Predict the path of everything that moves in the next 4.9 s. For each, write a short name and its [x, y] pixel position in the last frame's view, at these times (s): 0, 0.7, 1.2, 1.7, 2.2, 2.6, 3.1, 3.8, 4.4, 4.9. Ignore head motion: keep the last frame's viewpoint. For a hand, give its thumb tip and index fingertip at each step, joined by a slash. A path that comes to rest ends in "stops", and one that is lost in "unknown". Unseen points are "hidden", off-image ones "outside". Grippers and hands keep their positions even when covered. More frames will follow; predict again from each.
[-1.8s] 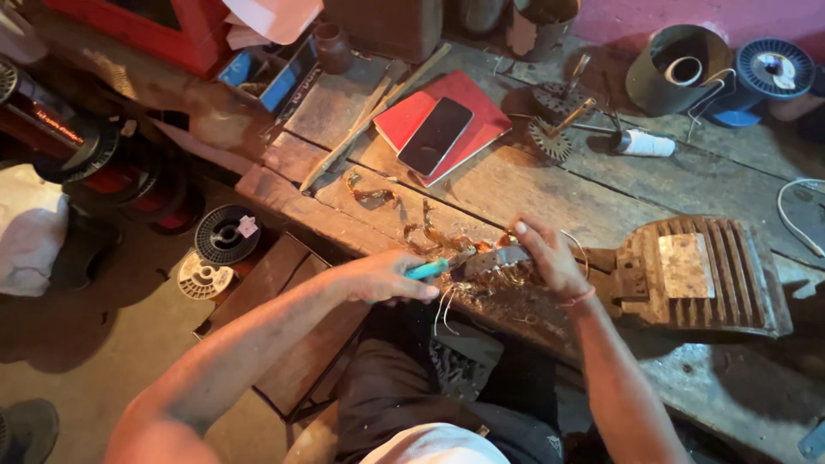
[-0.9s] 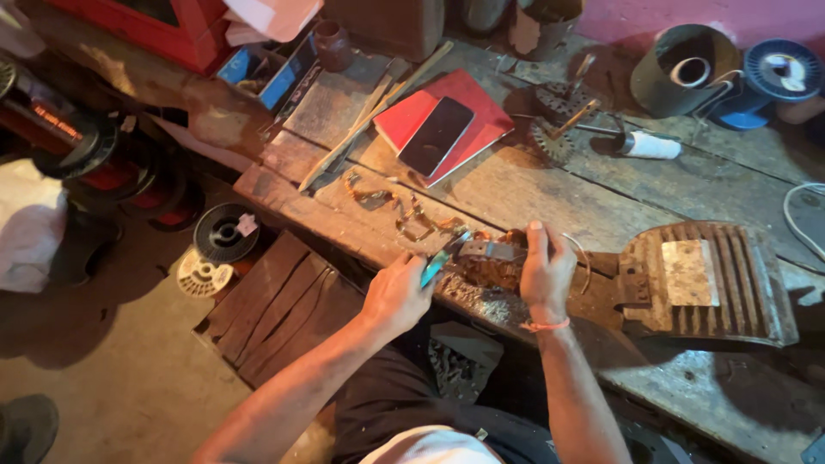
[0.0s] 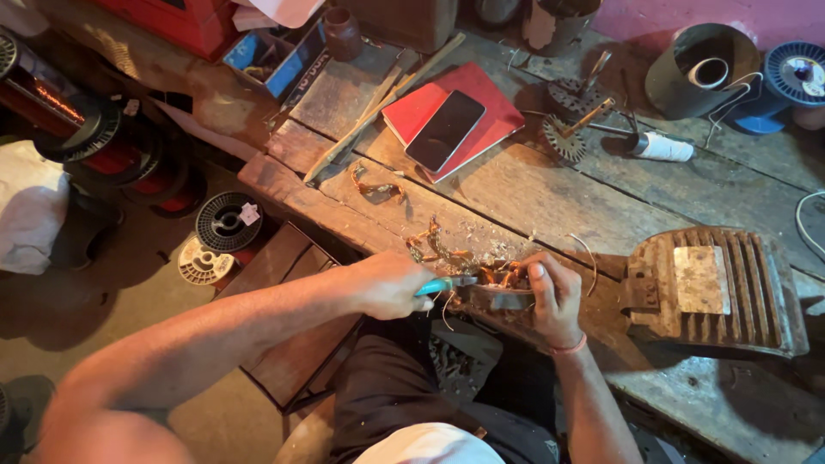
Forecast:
teal-handled pliers: [441, 284] [455, 256] [429, 282] [436, 282] [452, 262] [410, 216] [371, 228] [404, 278] [443, 292] [455, 303]
round motor stator with copper windings: [496, 289] [507, 267] [498, 290] [491, 300] [503, 281] [504, 279] [505, 264] [504, 266] [506, 265] [511, 267]
left hand: [431, 311]/[439, 294] [442, 264]/[442, 241] [413, 315]/[409, 300] [420, 308]/[427, 288] [434, 269]/[439, 247] [417, 238]/[401, 236] [368, 244]/[364, 235] [404, 301]/[401, 283] [437, 315]/[434, 289] [460, 326]/[451, 308]
right hand: [536, 264]/[523, 268] [558, 235]/[542, 246] [539, 270]/[524, 273] [528, 279]/[516, 281] [558, 255]/[541, 269] [561, 258]/[540, 268] [510, 275]/[517, 279] [486, 292]/[497, 287] [506, 291]/[511, 286] [520, 280]/[516, 289]

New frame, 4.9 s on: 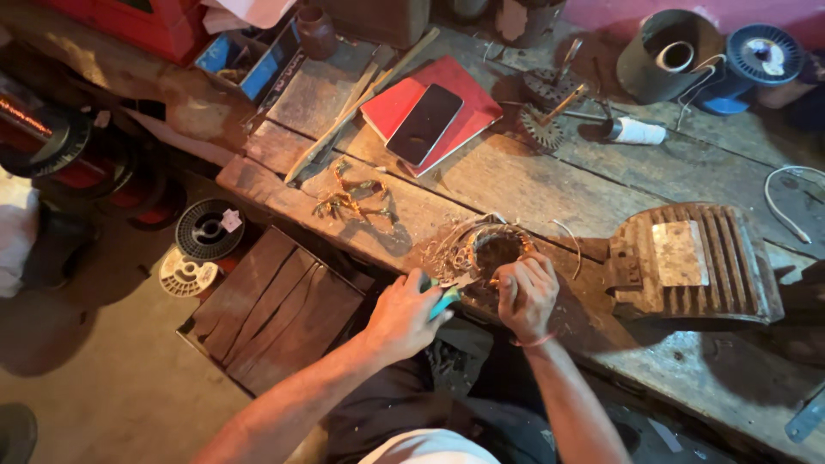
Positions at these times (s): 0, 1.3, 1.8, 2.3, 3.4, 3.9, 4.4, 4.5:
teal-handled pliers: [442, 295] [447, 293] [451, 303] [430, 294] [431, 298] [430, 268] [442, 285] [443, 285]
left hand: [448, 318]/[438, 301] [436, 312]/[429, 295] [446, 297]/[463, 307] [436, 325]/[429, 308] [438, 330]/[436, 321] [426, 280]/[418, 276] [432, 311]/[430, 296] [429, 316]/[429, 307]
right hand: [503, 267]/[500, 276] [505, 266]/[500, 281] [501, 268]/[497, 283] [506, 267]/[503, 277] [506, 266]/[507, 277] [489, 277]/[509, 279] [502, 272]/[513, 276] [514, 270]/[517, 277]

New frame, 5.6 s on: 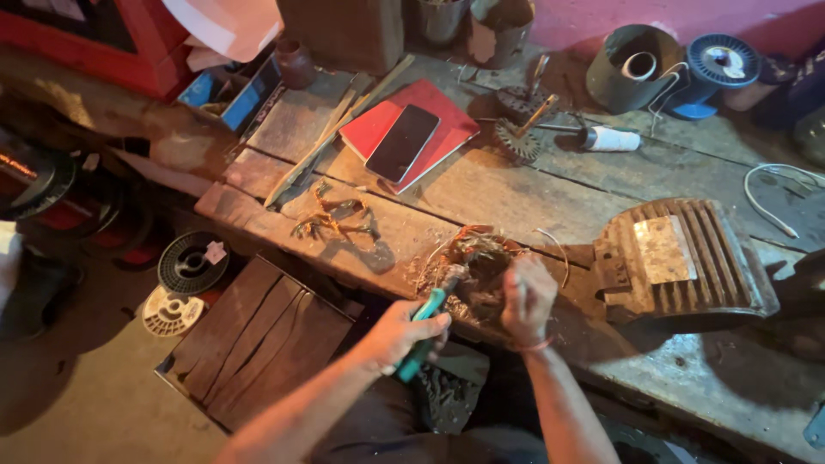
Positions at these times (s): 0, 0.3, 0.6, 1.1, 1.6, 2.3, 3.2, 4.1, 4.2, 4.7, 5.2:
teal-handled pliers: [432, 307] [430, 296] [435, 292] [432, 265] [401, 284] [432, 290] [437, 290] [434, 297] [436, 295] [417, 265] [420, 280]
left hand: [449, 332]/[444, 332] [429, 329]/[422, 305] [433, 313]/[429, 296] [427, 259]/[436, 276] [410, 298]/[418, 294] [431, 309]/[424, 293] [437, 313]/[421, 305] [452, 308]/[448, 319] [439, 321]/[425, 309] [429, 272]/[430, 282] [407, 309]/[409, 284]

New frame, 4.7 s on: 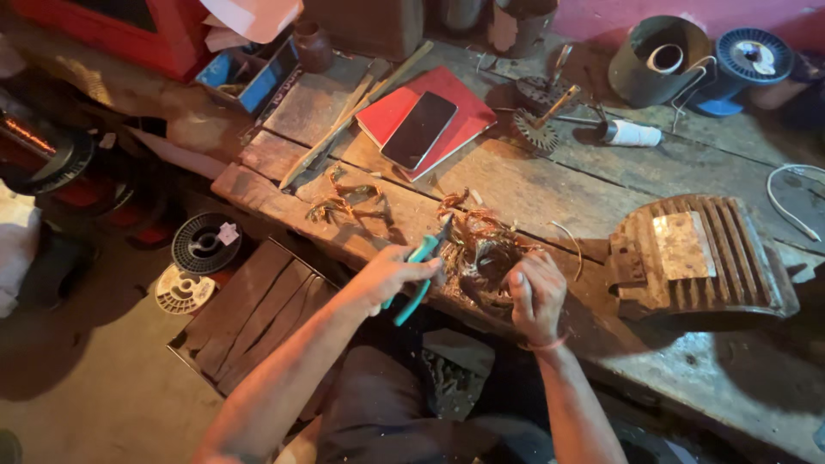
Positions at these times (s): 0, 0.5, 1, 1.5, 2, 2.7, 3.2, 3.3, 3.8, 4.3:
teal-handled pliers: [423, 258] [426, 273] [434, 271] [432, 285] [437, 290] [433, 290] [437, 292] [430, 282] [445, 282] [404, 219]
left hand: [435, 265]/[436, 275] [412, 302]/[415, 276] [422, 294]/[418, 279] [445, 299]/[434, 309] [436, 318]/[423, 302] [443, 306]/[433, 314] [434, 316]/[425, 299] [415, 310]/[418, 292] [456, 287]/[455, 298] [416, 234]/[420, 236]
right hand: [513, 270]/[511, 285] [513, 272]/[515, 281] [513, 271]/[515, 283] [520, 263]/[510, 280] [519, 263]/[515, 278] [537, 259]/[517, 279] [527, 255]/[515, 281] [520, 257]/[515, 283] [540, 251]/[519, 274] [517, 263]/[513, 282]

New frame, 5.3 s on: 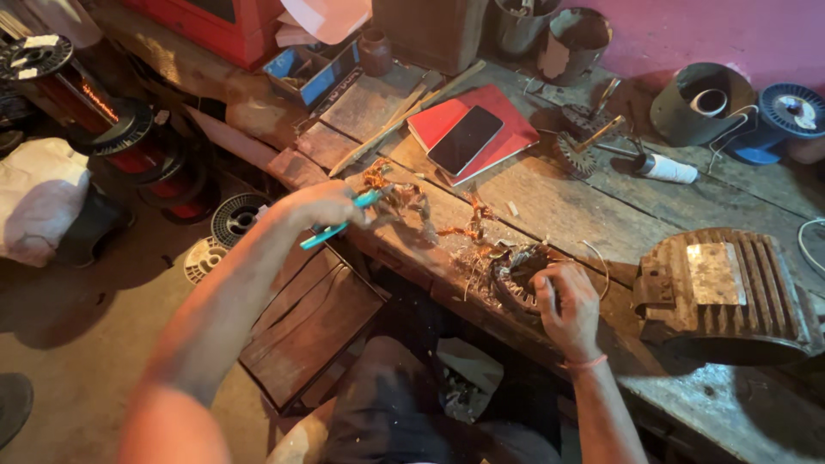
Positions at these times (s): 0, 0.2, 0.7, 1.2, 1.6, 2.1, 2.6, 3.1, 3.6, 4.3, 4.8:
teal-handled pliers: [358, 206] [372, 214] [370, 241] [370, 280] [353, 300] [295, 329] [316, 312] stops
tangled bunch of copper wire scrap: [392, 193] [392, 193] [392, 193] [392, 193] [392, 193] [392, 193] [392, 193] [384, 197] [387, 206] [390, 189] [411, 212]
left hand: [364, 223]/[350, 220] [353, 238]/[347, 231] [346, 271]/[350, 256] [357, 310]/[350, 293] [345, 330]/[335, 320] [301, 344]/[292, 332] [407, 256]/[423, 199] [420, 221]/[411, 196] [426, 211]/[399, 201] [381, 162]/[391, 169] [427, 204]/[423, 209]
right hand: [540, 276]/[540, 280] [535, 274]/[537, 271] [595, 338]/[605, 312] [638, 418]/[649, 396] [638, 409]/[647, 389] [571, 326]/[572, 307] [525, 295]/[524, 292] [524, 293]/[524, 294] [526, 295]/[525, 294] [531, 296]/[528, 286] [533, 296]/[529, 287]

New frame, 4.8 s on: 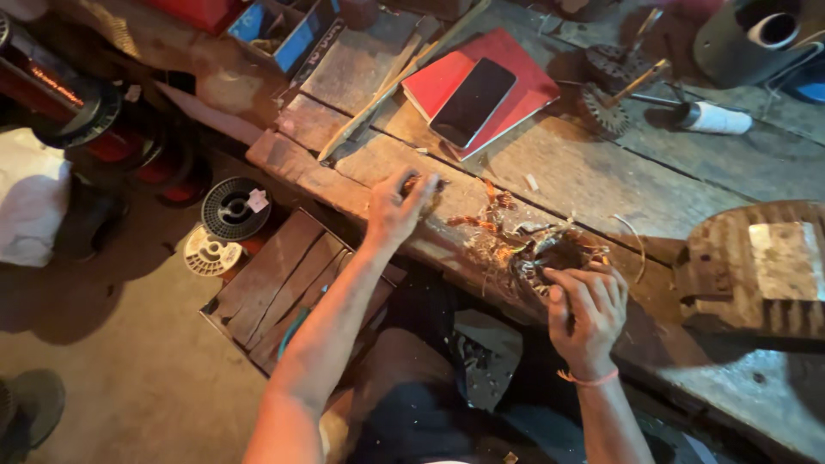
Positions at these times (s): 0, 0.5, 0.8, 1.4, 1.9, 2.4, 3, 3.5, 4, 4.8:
teal-handled pliers: [299, 322] [299, 322] [299, 322] [299, 322] [325, 326] [381, 449] [487, 362] [513, 324] stops
tangled bunch of copper wire scrap: [412, 192] [408, 195] [390, 182] [383, 175] stops
left hand: [430, 180]/[425, 186] [431, 186]/[435, 168] [407, 167]/[392, 144] [334, 278]/[300, 271] [325, 309]/[301, 303] [339, 300]/[374, 305] [477, 337]/[473, 309] [480, 305]/[480, 283] [512, 299]/[501, 310] [510, 302]/[491, 306]
right hand: [556, 283]/[550, 273] [553, 286]/[551, 275] [549, 288]/[550, 275] [523, 298]/[544, 277] [516, 293]/[543, 246] [511, 249]/[528, 243] [560, 290]/[566, 279] [566, 277]/[564, 280] [577, 265]/[574, 266] [574, 264]/[573, 270]

